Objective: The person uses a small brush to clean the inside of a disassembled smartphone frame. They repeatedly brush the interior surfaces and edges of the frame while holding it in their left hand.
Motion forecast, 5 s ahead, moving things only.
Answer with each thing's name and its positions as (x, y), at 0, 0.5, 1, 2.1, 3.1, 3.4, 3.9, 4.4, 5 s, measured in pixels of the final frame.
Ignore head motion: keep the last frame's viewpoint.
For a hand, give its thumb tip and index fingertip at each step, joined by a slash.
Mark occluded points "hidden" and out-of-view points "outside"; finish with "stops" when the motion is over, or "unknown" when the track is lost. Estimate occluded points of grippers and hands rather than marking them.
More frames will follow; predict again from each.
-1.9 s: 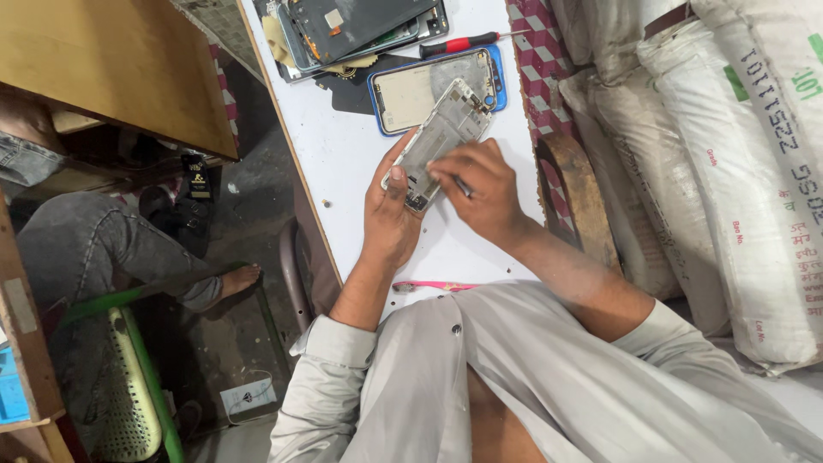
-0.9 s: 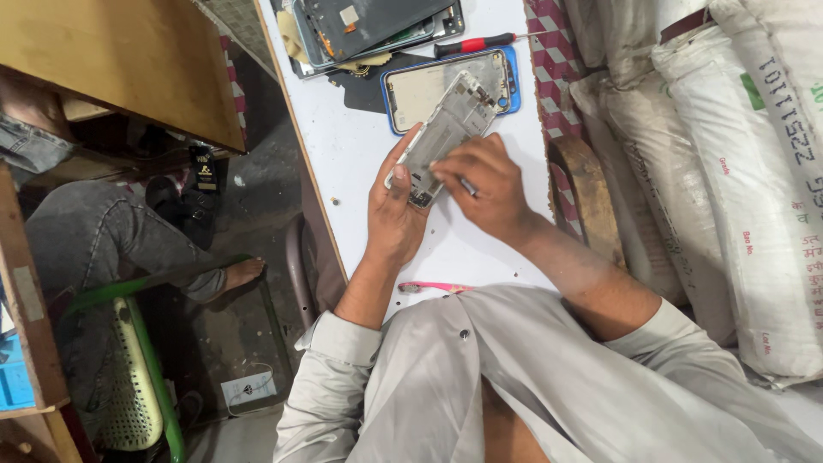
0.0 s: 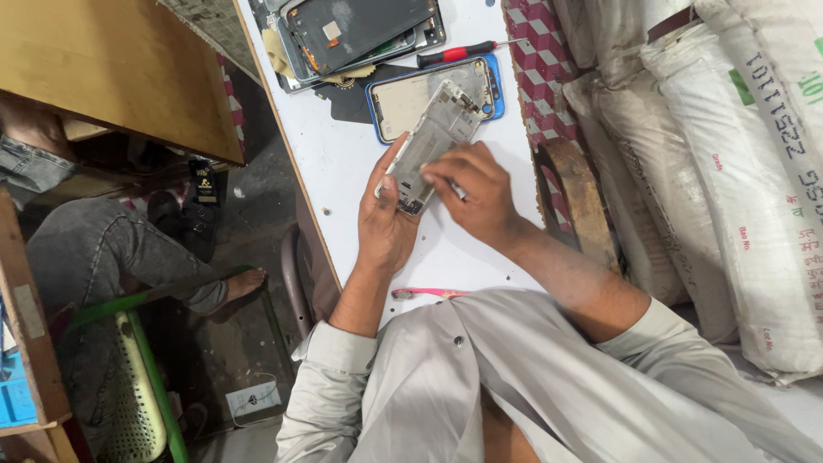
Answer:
small thin brush: (455, 189) (453, 191) (457, 185) (450, 192) (453, 189) (459, 185) (460, 185) (463, 182) (432, 186)
right hand: (430, 172)/(430, 165) (427, 176)/(426, 168) (425, 176)/(423, 167) (426, 175)/(424, 166) (425, 175)/(425, 167) (429, 173)/(424, 167) (429, 174)/(425, 166) (432, 169)/(431, 160) (417, 193)/(410, 188)

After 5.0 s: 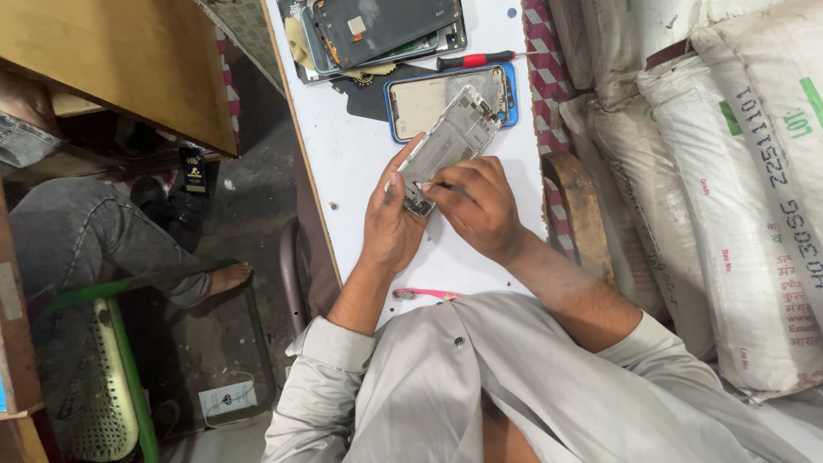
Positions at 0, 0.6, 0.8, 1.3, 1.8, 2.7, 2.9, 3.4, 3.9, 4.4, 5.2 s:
silver smartphone frame: (445, 148) (444, 147) (450, 147) (453, 147) (454, 149) (449, 150) (439, 152) stops
small thin brush: (447, 188) (471, 193) (475, 198) (475, 199) (474, 204) (474, 199) (462, 202) (459, 211) (460, 212) (459, 207) (459, 215)
left hand: (389, 170)/(422, 138) (393, 171)/(424, 139) (397, 171)/(426, 139) (397, 171)/(426, 141) (398, 172)/(428, 143) (397, 175)/(424, 144) (386, 176)/(415, 139) (383, 186)/(416, 142) (384, 179)/(419, 139) stops
right hand: (431, 194)/(426, 188) (449, 177)/(439, 173) (449, 178)/(443, 174) (452, 179)/(445, 173) (451, 180)/(445, 178) (449, 177)/(446, 173) (438, 185)/(433, 181) (438, 194)/(431, 189) (435, 191)/(432, 185) (438, 189)/(433, 181) (439, 194)/(430, 188)

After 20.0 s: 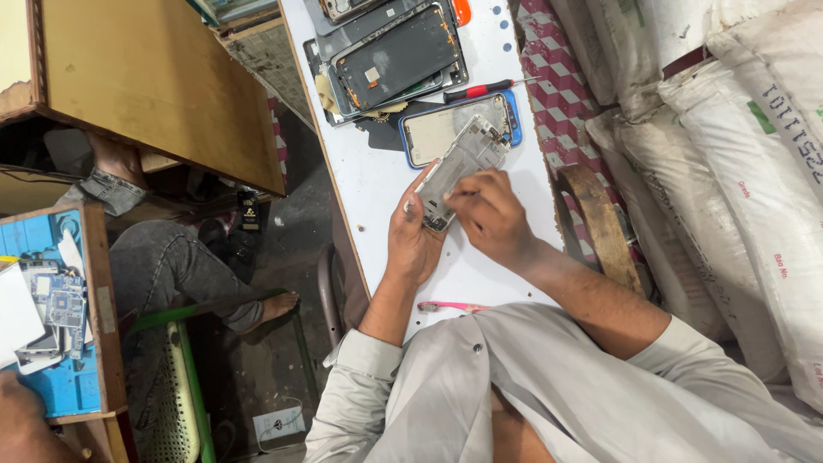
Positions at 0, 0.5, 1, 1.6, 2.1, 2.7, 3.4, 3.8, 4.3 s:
small thin brush: (476, 225) (484, 210) (486, 211) (490, 210) (483, 218) (476, 218) (480, 210) (467, 230) (471, 220)

